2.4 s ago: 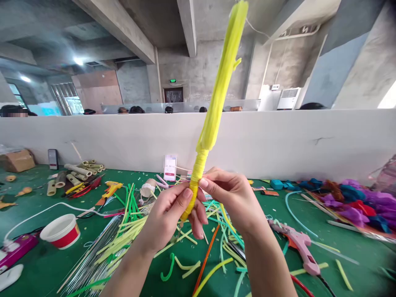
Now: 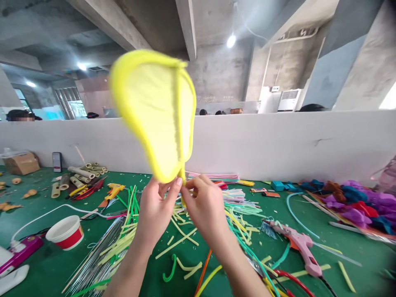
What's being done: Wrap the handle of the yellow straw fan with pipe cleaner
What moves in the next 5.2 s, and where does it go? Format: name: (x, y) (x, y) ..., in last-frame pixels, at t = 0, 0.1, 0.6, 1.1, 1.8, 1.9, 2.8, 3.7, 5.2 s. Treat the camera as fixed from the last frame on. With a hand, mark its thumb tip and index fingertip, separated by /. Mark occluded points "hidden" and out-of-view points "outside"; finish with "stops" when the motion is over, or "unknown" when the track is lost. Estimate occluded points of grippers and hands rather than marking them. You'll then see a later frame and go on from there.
yellow leaf-shaped fan: (164, 124) (142, 133) (156, 136) (130, 146) (144, 151) (147, 149) (160, 155) (220, 122) (212, 93)
yellow pipe cleaner: (231, 219) (223, 224) (218, 221) (208, 226) hidden hidden (192, 237) (213, 212) (199, 190)
left hand: (184, 178)/(180, 167) (180, 175)/(179, 170) (157, 167)/(167, 172) (147, 163)/(140, 153) (162, 170)/(158, 168) (163, 170)/(160, 175) (160, 166)/(163, 166) (188, 189)/(193, 188) (199, 195)/(202, 194)
right hand: (183, 184)/(183, 191) (177, 190)/(176, 194) (162, 197)/(168, 204) (159, 202)/(161, 202) (161, 209)/(154, 216) (162, 207)/(156, 214) (156, 200)/(155, 203) (191, 181)/(190, 187) (196, 187)/(194, 188)

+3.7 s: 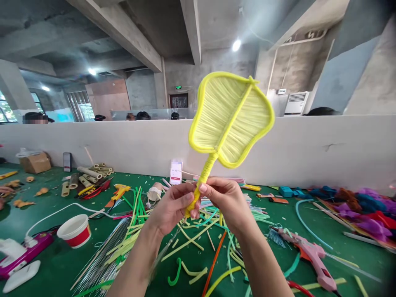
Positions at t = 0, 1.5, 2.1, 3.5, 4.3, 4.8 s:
yellow leaf-shaped fan: (228, 128) (220, 100) (232, 129) (237, 137) (260, 111) (233, 107)
yellow pipe cleaner: (221, 217) (207, 194) (203, 187) (199, 184) (201, 183) (203, 188)
left hand: (196, 193)/(200, 192) (206, 199)/(209, 199) (205, 205)/(202, 199) (198, 192)/(199, 190) (200, 189)/(199, 186) (206, 194)/(210, 196)
right hand: (199, 185)/(198, 191) (203, 192)/(202, 192) (200, 184)/(202, 187) (195, 182)/(200, 185) (200, 181)/(194, 178) (206, 182)/(204, 190)

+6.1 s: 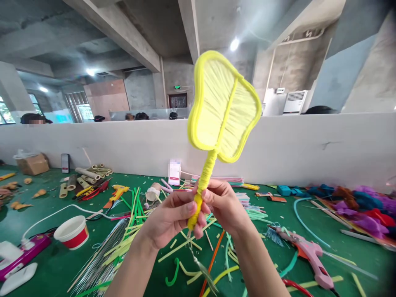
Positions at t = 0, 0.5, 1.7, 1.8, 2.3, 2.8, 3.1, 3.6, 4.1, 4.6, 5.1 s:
yellow leaf-shaped fan: (222, 117) (257, 112) (217, 118) (213, 122) (198, 134) (168, 124) (171, 129) (164, 132) (162, 132) stops
yellow pipe cleaner: (199, 199) (195, 189) hidden hidden hidden hidden hidden hidden hidden hidden hidden
loose bunch of pink and light blue pipe cleaners: hidden hidden (203, 201) (203, 201) (203, 201) (203, 201) (203, 201) (203, 201) (203, 201) (198, 198) (188, 185)
left hand: (201, 203)/(210, 206) (197, 199)/(196, 186) (192, 184)/(191, 179) (190, 183)/(191, 179) (177, 176)/(180, 175) (162, 172)/(165, 171) (159, 171)/(162, 173) (155, 170)/(158, 172) (152, 170)/(155, 173) (149, 170)/(154, 172) (148, 170)/(153, 171)
right hand: (202, 189)/(195, 192) (196, 182)/(201, 191) (189, 183)/(191, 185) (188, 184)/(187, 184) (200, 179)/(195, 175) (213, 188)/(210, 192) (190, 184)/(192, 180) (177, 192)/(178, 189) (182, 188)/(183, 180) (195, 200)/(195, 193) (194, 185)/(196, 182)

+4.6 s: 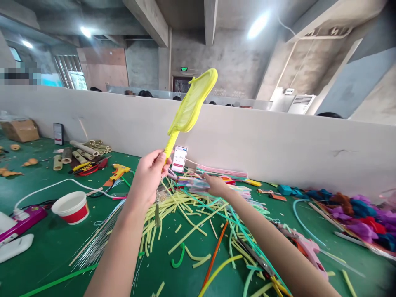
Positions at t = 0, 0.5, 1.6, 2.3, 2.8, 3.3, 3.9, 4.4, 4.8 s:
yellow leaf-shaped fan: (190, 107) (188, 107) (189, 109) (189, 109) (190, 111) (190, 112) (188, 111) (196, 113) (191, 111)
bundle of pastel pipe cleaners: (223, 172) (223, 172) (223, 172) (223, 172) (225, 172) (218, 167) (211, 161) (201, 181) (204, 175)
loose bunch of pink and light blue pipe cleaners: (213, 187) (208, 173) (211, 194) stops
bunch of red and orange pipe cleaners: (224, 179) (224, 179) (224, 179) (207, 177) (210, 183) stops
right hand: (202, 188)/(201, 181) (203, 174)/(203, 171) unknown

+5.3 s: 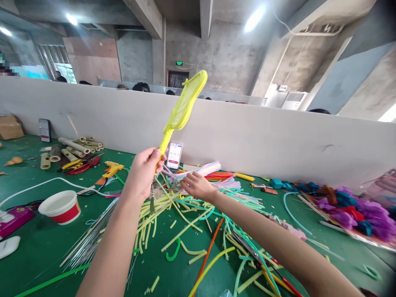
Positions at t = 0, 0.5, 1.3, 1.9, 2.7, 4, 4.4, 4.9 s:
yellow leaf-shaped fan: (184, 107) (181, 109) (191, 98) (277, 59) (279, 83) (257, 47) (273, 51) (292, 51)
yellow pipe cleaner: hidden (202, 151) (233, 195) (221, 166) (244, 182) (298, 201) (276, 201) (252, 190)
left hand: (167, 150)/(168, 153) (166, 149)/(166, 152) (175, 149)/(176, 154) (202, 168)/(199, 146) (210, 168)/(214, 149) (209, 162)/(208, 155) (216, 168)/(214, 160) (219, 169)/(221, 158)
right hand: (182, 185)/(183, 187) (203, 144)/(204, 144) (194, 136)/(194, 137) (223, 171)/(222, 168) (225, 174)/(222, 175) (226, 178)/(212, 171) (230, 182)/(221, 178) (233, 180)/(222, 179)

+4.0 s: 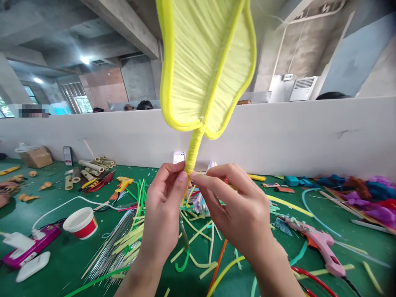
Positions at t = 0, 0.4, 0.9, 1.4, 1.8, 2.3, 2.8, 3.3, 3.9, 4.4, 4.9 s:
yellow leaf-shaped fan: (207, 70) (217, 72) (232, 70) (228, 69) (251, 69) (242, 71) (255, 68) (270, 66) (286, 74) (243, 59) (228, 51)
yellow pipe cleaner: (272, 199) (248, 201) (227, 193) (228, 185) (224, 183) (234, 195) (234, 189) (223, 183) (219, 175) (226, 180) (231, 179)
left hand: (188, 170)/(189, 163) (194, 175)/(193, 168) (196, 176)/(199, 166) (199, 178)/(198, 168) (198, 176)/(201, 170) (194, 177)/(199, 164) (198, 175)/(191, 161) (196, 176)/(200, 175) (203, 173)/(205, 167) (202, 172)/(203, 168) (205, 176)/(209, 176)
right hand: (208, 183)/(193, 178) (209, 187)/(198, 184) (209, 184)/(200, 185) (204, 183)/(208, 184) (198, 186)/(196, 177) (208, 184)/(206, 187) (207, 182)/(205, 180) (200, 181)/(203, 175) (206, 171)/(205, 173) (209, 173)/(206, 177) (209, 176)/(210, 175)

